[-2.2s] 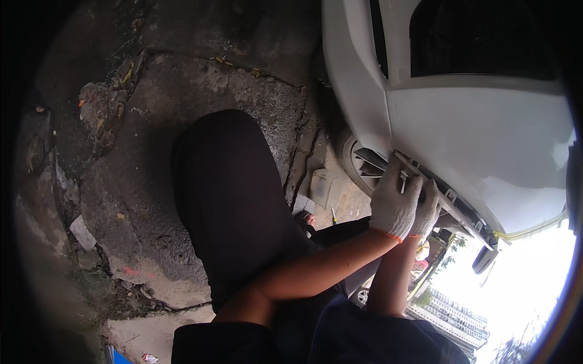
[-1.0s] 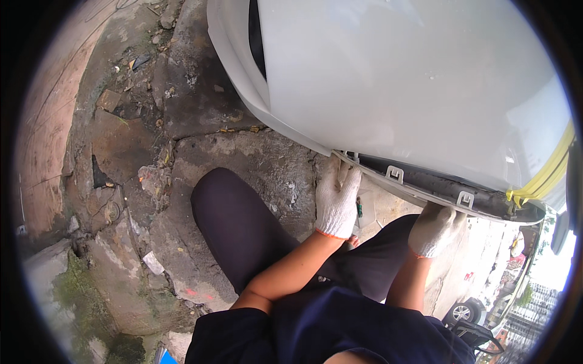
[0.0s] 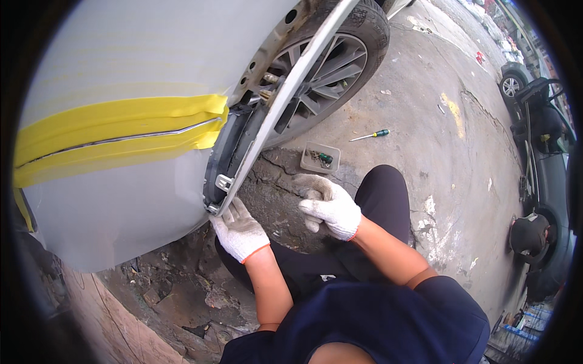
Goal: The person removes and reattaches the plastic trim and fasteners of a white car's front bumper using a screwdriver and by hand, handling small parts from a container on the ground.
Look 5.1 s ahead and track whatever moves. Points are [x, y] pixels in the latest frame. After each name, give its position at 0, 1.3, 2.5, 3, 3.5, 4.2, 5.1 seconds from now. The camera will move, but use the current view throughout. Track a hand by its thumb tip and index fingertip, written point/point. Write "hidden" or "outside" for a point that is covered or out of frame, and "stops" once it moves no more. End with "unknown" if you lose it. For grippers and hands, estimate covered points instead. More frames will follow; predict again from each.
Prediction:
white plastic wheel arch trim: [287, 91] outside [84, 29] [266, 62] [304, 94] [322, 112] [150, 69]
left hand: [206, 217]/[212, 200] [206, 213]/[214, 197] [183, 227]/[188, 213] [199, 216]/[204, 203] [219, 217]/[217, 209] [219, 220]/[218, 205] [193, 222]/[197, 206]
right hand: [300, 205]/[295, 183] [235, 217]/[226, 216] [384, 154]/[388, 149] [286, 168]/[279, 157] [232, 196]/[226, 168] [233, 194]/[233, 184] [373, 143]/[372, 133]

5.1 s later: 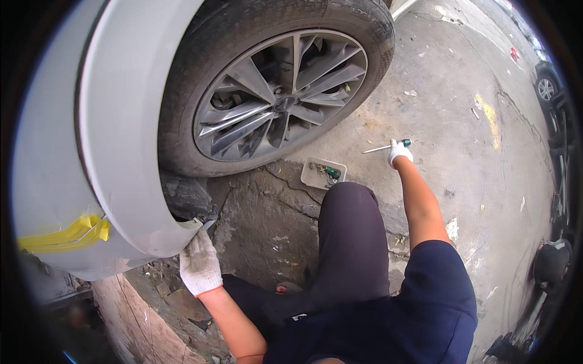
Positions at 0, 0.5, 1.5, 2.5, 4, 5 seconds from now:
white plastic wheel arch trim: [128, 100] [87, 138] [205, 197] [197, 222] [196, 219] [207, 214]
long screwdriver with green and yellow handle: [388, 147] [385, 156] [152, 308] [153, 282] [157, 287] [159, 279]
left hand: [177, 245]/[184, 228] [170, 252]/[172, 235] [192, 231]/[195, 217] [192, 235]/[196, 216] [191, 231]/[194, 215] [196, 229]/[205, 211]
right hand: [395, 155]/[394, 143] [394, 155]/[394, 156] outside/[124, 363] [132, 337]/[140, 308] [144, 341]/[148, 303] [151, 326]/[154, 285]

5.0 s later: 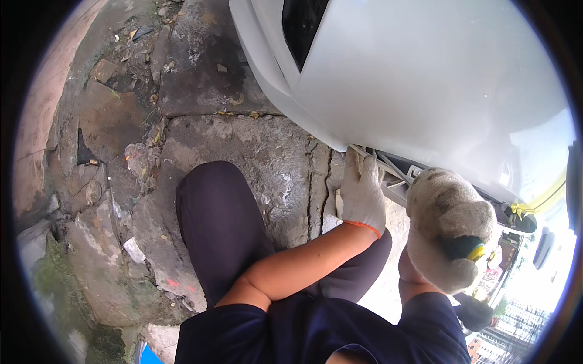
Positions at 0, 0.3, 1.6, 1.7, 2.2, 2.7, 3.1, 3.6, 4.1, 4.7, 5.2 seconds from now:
white plastic wheel arch trim: [401, 177] [399, 175] [403, 180] [399, 179] [397, 172] [408, 177] [410, 181] [413, 183] [416, 184] [409, 189] [413, 197]
long screwdriver with green and yellow handle: [424, 196] [426, 192] [433, 194] [428, 195] [420, 193] [423, 190] [414, 196] [414, 196] [417, 199] [418, 199] [408, 188]
left hand: [370, 158]/[357, 144] [369, 160]/[356, 144] [368, 162]/[357, 144] [370, 161]/[361, 143] [365, 155]/[352, 139] [368, 156]/[351, 139] [367, 155]/[347, 142] [366, 155]/[348, 141] [365, 153]/[343, 140] [365, 158]/[345, 141] [366, 159]/[357, 142]
right hand: [472, 274]/[449, 215] [469, 259]/[447, 205] [475, 269]/[450, 212] [479, 272]/[452, 214] [454, 251]/[440, 217] [450, 224]/[461, 206] [448, 231]/[446, 210] [443, 226]/[444, 206] [443, 226]/[444, 204] [451, 227]/[449, 204] [452, 225]/[450, 204]

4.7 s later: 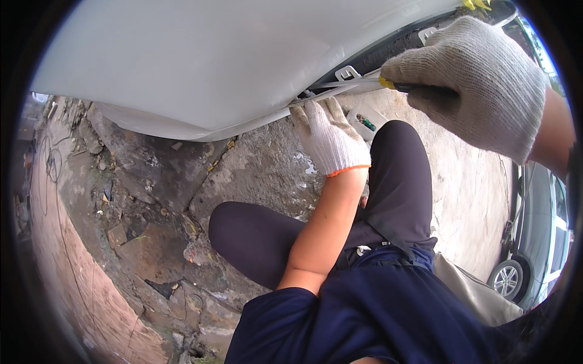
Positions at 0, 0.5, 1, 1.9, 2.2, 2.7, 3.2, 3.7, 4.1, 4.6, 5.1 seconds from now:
white plastic wheel arch trim: [373, 77] [384, 80] [378, 75] [416, 18] [423, 22] [437, 23] [431, 15] [428, 13] [429, 10] [444, 16] [419, 10]
long screwdriver with green and yellow handle: [384, 82] [362, 56] [378, 65] [436, 148] [427, 147] stops
left hand: [307, 100]/[290, 99] [309, 100]/[297, 90] [307, 102]/[298, 91] [285, 104]/[282, 98] [298, 98]/[289, 94] [312, 95]/[285, 93] [306, 95]/[282, 99] [297, 100]/[275, 105] [298, 98]/[280, 100] [327, 84]/[285, 90] [321, 86]/[280, 96]
right hand: [424, 89]/[396, 70] [419, 89]/[397, 69] [457, 148]/[440, 118] [435, 156]/[437, 153] [432, 136]/[437, 133] [360, 63]/[373, 37] [365, 59]/[375, 41] [399, 36]/[391, 41] [409, 30]/[412, 52] [418, 30]/[421, 39] [431, 102]/[450, 97]

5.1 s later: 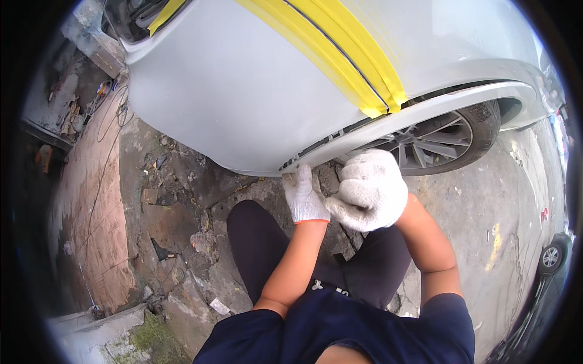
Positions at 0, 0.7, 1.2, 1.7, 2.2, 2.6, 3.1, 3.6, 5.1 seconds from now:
white plastic wheel arch trim: [424, 110] [421, 117] [420, 105] [444, 98] [429, 93] [423, 109] [428, 106] [421, 103] [416, 108]
left hand: [306, 166]/[288, 162] [290, 172]/[285, 169] [288, 169]/[286, 165] [282, 173]/[281, 164] [290, 161]/[287, 159] [303, 166]/[296, 166] [305, 165]/[297, 165] [294, 175]/[298, 164] [283, 187]/[291, 194]
right hand: [331, 200]/[356, 200] [371, 273]/[371, 261] [361, 236]/[370, 222] [431, 184]/[433, 162] [488, 114]/[492, 141] [348, 243]/[350, 230] [344, 276]/[344, 264] [321, 225]/[326, 214] [328, 165]/[338, 166]

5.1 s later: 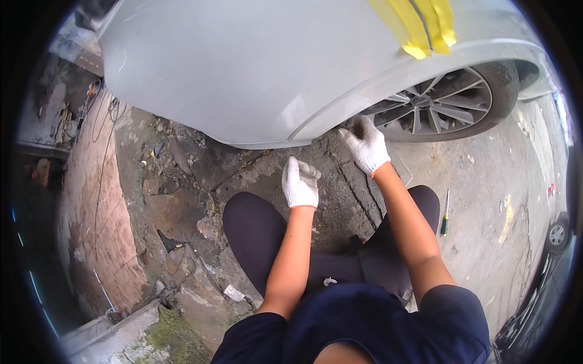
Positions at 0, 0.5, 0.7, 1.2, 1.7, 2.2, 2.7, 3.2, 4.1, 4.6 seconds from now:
white plastic wheel arch trim: [433, 66] [433, 66] [433, 66] [433, 66] [352, 32] [433, 80] [436, 83] [435, 85] [437, 87] [442, 89]
left hand: [291, 158]/[301, 165] [282, 148]/[312, 122] [282, 144]/[304, 127] [312, 147]/[315, 132] [274, 147]/[275, 114] [302, 145]/[301, 116] [309, 144]/[307, 113] [298, 143]/[302, 111] [304, 153]/[306, 111] [309, 153]/[309, 112]
right hand: [341, 130]/[351, 131] [362, 131]/[360, 134] [356, 134]/[359, 133] [330, 108]/[337, 109] [328, 106]/[334, 116] [329, 213]/[328, 208] [327, 214]/[326, 210] [314, 184]/[323, 173] [333, 259]/[335, 253] [320, 214]/[328, 208]

